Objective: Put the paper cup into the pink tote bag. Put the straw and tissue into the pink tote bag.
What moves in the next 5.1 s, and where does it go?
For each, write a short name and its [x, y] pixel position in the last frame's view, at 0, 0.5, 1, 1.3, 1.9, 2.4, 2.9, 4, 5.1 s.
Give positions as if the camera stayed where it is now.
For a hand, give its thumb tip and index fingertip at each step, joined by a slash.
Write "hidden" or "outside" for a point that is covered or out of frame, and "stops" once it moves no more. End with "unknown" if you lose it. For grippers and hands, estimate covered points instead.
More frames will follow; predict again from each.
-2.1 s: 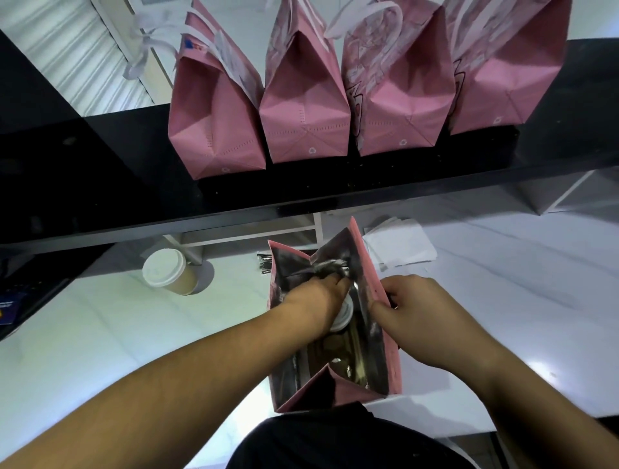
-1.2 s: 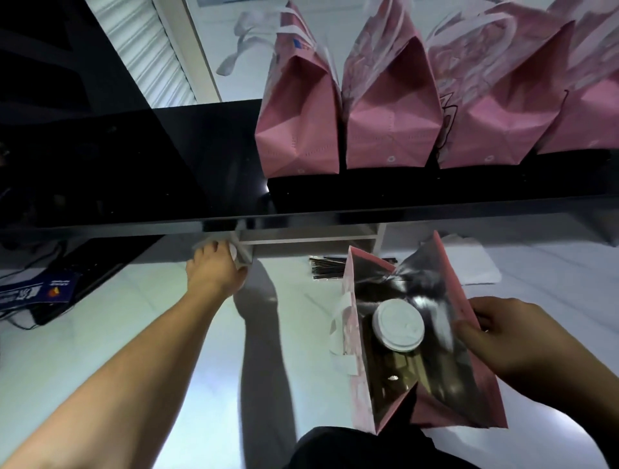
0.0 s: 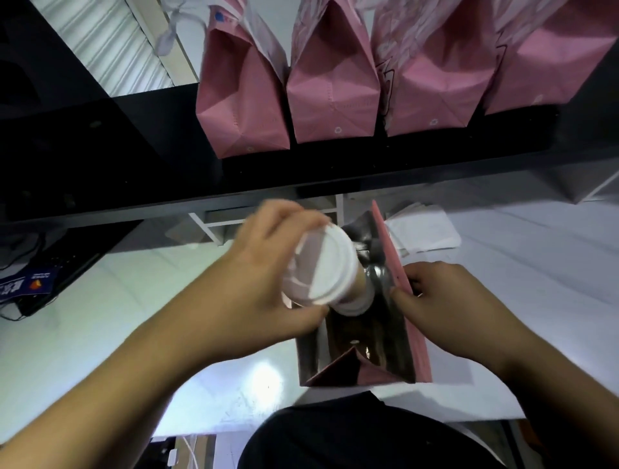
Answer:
pink tote bag with white handles: [366, 319] [370, 309] [367, 312] [368, 316] [380, 310] [412, 303] [412, 294] [408, 292] [437, 298]
paper cup with white lid: [324, 266] [373, 321] [370, 350] [366, 351] [371, 353] [450, 339] stops
wrapped black straws: hidden hidden hidden hidden hidden hidden [314, 238] [338, 248] hidden
left hand: [323, 311]/[330, 224] [365, 340]/[385, 290] [357, 338]/[391, 311] [359, 331]/[381, 319] [392, 342]/[400, 312] [291, 238]/[297, 239] [312, 241]/[316, 240] [349, 253]/[351, 238] [407, 198]/[400, 216]
right hand: [397, 286]/[420, 309] [418, 294]/[428, 318] [415, 304]/[434, 326] [420, 311]/[435, 331] [439, 299]/[451, 325] [474, 278]/[482, 308] [470, 276]/[480, 299] [459, 270]/[468, 294] [496, 270]/[504, 298]

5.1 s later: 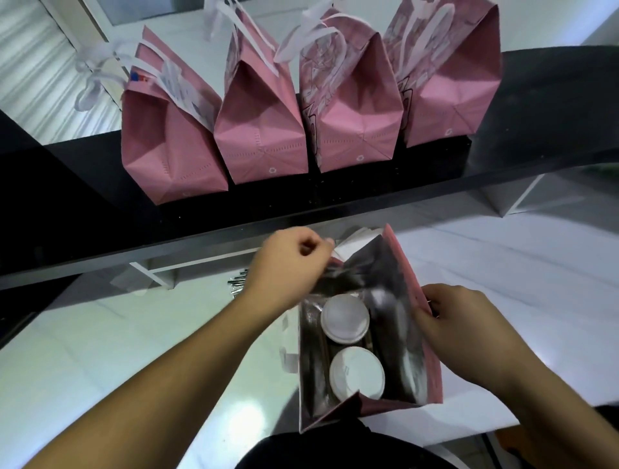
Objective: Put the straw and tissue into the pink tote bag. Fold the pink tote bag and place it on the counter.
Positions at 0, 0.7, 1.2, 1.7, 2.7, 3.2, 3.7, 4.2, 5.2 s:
pink tote bag with white handles: [368, 334] [402, 314] [398, 295] [401, 303] [402, 324] [403, 327] [394, 323] [362, 312] [334, 315]
white tissue: [356, 242] [356, 242] [363, 242] [370, 241] [397, 319] [375, 327] stops
left hand: [330, 239]/[327, 255] [336, 247]/[341, 245] unknown
right hand: [417, 301]/[427, 328] [457, 300]/[458, 319] [442, 286]/[451, 299] [446, 292]/[461, 312] [447, 295]/[463, 316] [430, 298]/[450, 314] [449, 288]/[463, 307] [377, 238]/[377, 248] [397, 326]/[382, 293]

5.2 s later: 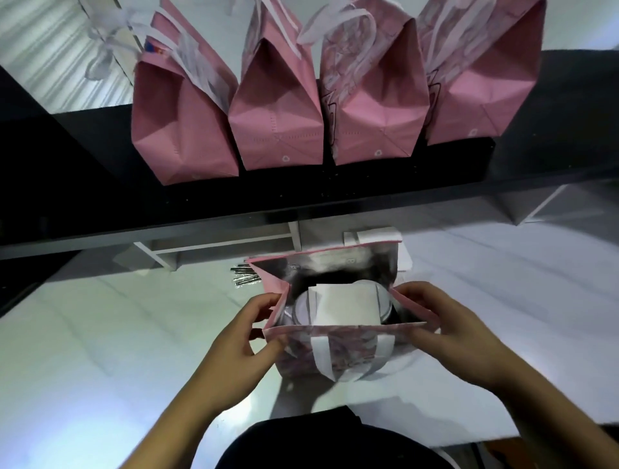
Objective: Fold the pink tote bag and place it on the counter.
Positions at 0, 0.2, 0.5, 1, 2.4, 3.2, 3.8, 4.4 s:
pink tote bag with white handles: [340, 314] [337, 320] [335, 322] [336, 327] [338, 329] [338, 329] [340, 331] [349, 337]
left hand: [282, 333]/[280, 295] [275, 336]/[289, 314] [272, 327]/[253, 280] [274, 310]/[281, 295] [307, 310]/[313, 295] [279, 313]/[287, 303] [298, 325]/[310, 269] [313, 295]/[326, 290]
right hand: [405, 331]/[392, 296] [398, 319]/[384, 308] [392, 308]/[401, 264] [395, 304]/[389, 287] [362, 302]/[358, 287] [404, 309]/[398, 301] [378, 325]/[365, 270] [371, 304]/[383, 308]

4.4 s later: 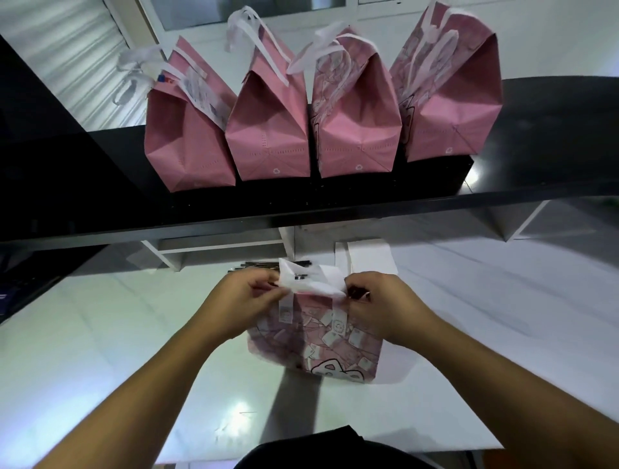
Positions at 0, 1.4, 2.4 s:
pink tote bag with white handles: [314, 329] outside [609, 62]
left hand: [286, 290]/[294, 283] [607, 252]/[618, 183] [560, 84]/[565, 51]
right hand: [337, 300]/[348, 305] outside outside

